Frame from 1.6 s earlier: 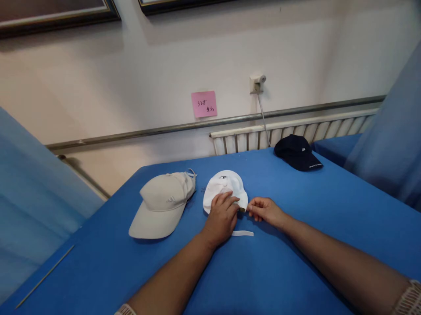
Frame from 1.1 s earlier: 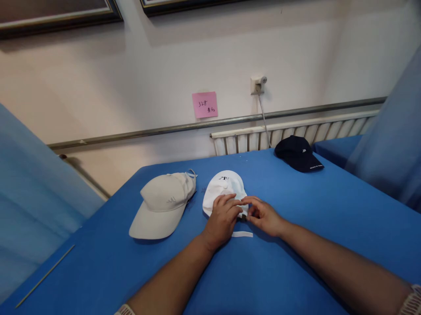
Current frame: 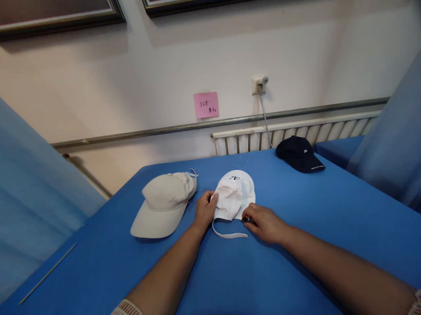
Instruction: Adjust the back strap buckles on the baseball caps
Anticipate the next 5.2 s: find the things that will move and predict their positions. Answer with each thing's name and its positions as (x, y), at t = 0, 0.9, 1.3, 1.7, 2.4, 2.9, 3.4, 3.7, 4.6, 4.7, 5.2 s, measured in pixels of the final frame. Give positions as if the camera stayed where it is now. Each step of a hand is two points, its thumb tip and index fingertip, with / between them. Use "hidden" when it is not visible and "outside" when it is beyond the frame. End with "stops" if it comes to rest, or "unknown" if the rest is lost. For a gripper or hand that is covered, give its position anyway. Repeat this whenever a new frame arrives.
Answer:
left hand: (218, 195)/(219, 196) (219, 197)/(220, 196) (220, 198)/(221, 196) (217, 198)/(216, 189) (241, 238)/(244, 234) (245, 235)/(243, 235) (238, 212)/(238, 214) (240, 215)/(241, 219) (242, 219)/(243, 222) stops
right hand: (248, 224)/(244, 221) (247, 221)/(241, 221) (247, 224)/(246, 221) (249, 225)/(246, 221) (249, 226)/(243, 223) (248, 224)/(245, 223) (247, 216)/(244, 211) (247, 217)/(244, 212) (247, 221)/(243, 220) stops

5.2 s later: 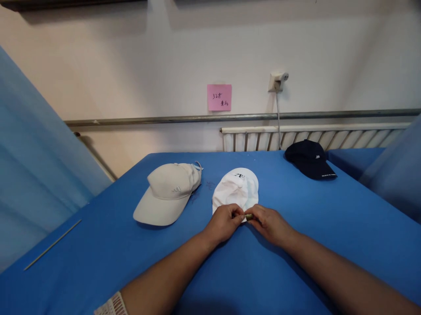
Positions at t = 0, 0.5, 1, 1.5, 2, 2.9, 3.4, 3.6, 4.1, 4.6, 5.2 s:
left hand: (244, 218)/(245, 220) (243, 217)/(246, 213) (243, 219)/(246, 212) (241, 220)/(245, 209) (245, 222)/(250, 214) (246, 220)/(246, 217) (247, 218)/(247, 215) (248, 218)/(247, 211) (242, 210)/(242, 203) (247, 214)/(245, 207) (249, 214)/(245, 208)
right hand: (251, 221)/(246, 220) (251, 218)/(247, 215) (251, 222)/(246, 219) (251, 220)/(247, 216) (250, 223)/(244, 217) (252, 210)/(252, 206) (251, 213)/(251, 211) (250, 211)/(250, 211) (249, 212)/(249, 211) (248, 211)/(253, 211) (248, 211)/(255, 210)

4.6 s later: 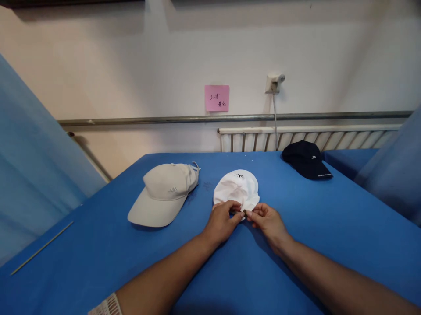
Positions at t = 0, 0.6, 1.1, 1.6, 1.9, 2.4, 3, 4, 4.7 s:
white baseball cap with black logo: (236, 192) (236, 192) (236, 192) (237, 192) (236, 192) (236, 192) (237, 195) (235, 198) (237, 204)
left hand: (244, 214)/(242, 208) (246, 214)/(242, 208) (246, 214)/(241, 208) (246, 214)/(241, 208) (247, 214)/(242, 210) (247, 215)/(242, 212) (229, 199)/(228, 194) (220, 191)/(219, 193) (221, 191)/(220, 193)
right hand: (245, 211)/(250, 211) (245, 211)/(251, 210) (244, 211)/(250, 210) (244, 213)/(250, 211) (244, 212)/(251, 213) (246, 212)/(253, 214) (245, 213)/(252, 216) (254, 208)/(257, 207) (255, 211)/(256, 212)

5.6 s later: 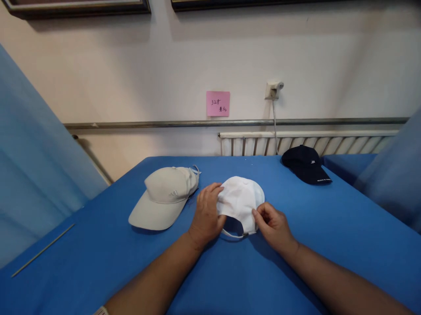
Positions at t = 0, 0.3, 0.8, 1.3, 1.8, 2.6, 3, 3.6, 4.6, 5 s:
white baseball cap with black logo: (239, 204) (242, 205) (239, 205) (236, 204) (237, 205) (235, 205) (236, 205) (242, 212) stops
left hand: (220, 211)/(223, 190) (231, 218)/(232, 196) (222, 199)/(223, 201) (219, 196)/(219, 199) (219, 198)/(220, 201) (220, 200)/(221, 203) (223, 202)/(224, 205) (226, 205)/(227, 207) (225, 202)/(224, 196) (223, 201)/(223, 195)
right hand: (254, 213)/(258, 220) (254, 212)/(259, 220) (251, 225)/(255, 232) (253, 205)/(258, 205) (249, 209)/(253, 204) (249, 208)/(247, 210) (245, 211)/(243, 204) (254, 207)/(257, 212) stops

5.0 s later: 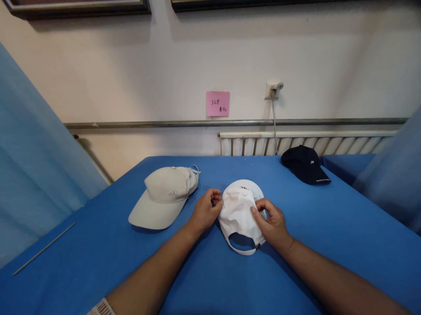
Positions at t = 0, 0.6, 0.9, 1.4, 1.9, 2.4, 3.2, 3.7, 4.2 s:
white baseball cap with black logo: (240, 213) (231, 218) (231, 218) (232, 218) (233, 224) (235, 226) (225, 220) (226, 220) (221, 222)
left hand: (222, 201)/(222, 195) (215, 195)/(212, 192) (216, 194)/(213, 193) (220, 197)/(216, 195) (218, 202)/(221, 192) (225, 211)/(229, 208) (210, 195)/(212, 191) (217, 199)/(216, 198) (198, 198)/(196, 200)
right hand: (255, 209)/(257, 214) (247, 239)/(237, 234) (249, 218)/(249, 206) (254, 210)/(251, 210) (257, 207)/(255, 211) (257, 208)/(255, 211) (245, 233)/(242, 236) (247, 224)/(245, 227) (249, 220)/(247, 222)

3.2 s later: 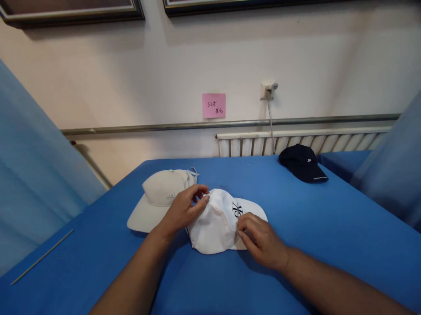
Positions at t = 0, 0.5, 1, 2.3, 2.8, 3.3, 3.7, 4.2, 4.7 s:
white baseball cap with black logo: (224, 221) (224, 221) (220, 224) (220, 231) (217, 229) (219, 223) (218, 223) (218, 225) (213, 218)
left hand: (208, 198)/(210, 193) (214, 201)/(214, 200) (196, 201)/(195, 203) (197, 214)/(197, 209) (196, 208)/(191, 214) (194, 207)/(194, 205) (196, 205)/(198, 196) (196, 205)/(204, 191) (189, 194)/(188, 195)
right hand: (243, 234)/(240, 237) (246, 225)/(244, 228) (248, 221)/(246, 223) (224, 210)/(210, 213) (227, 208)/(217, 208) (229, 207)/(222, 207) (227, 205)/(220, 201) (215, 203)/(214, 200) (257, 207)/(257, 201)

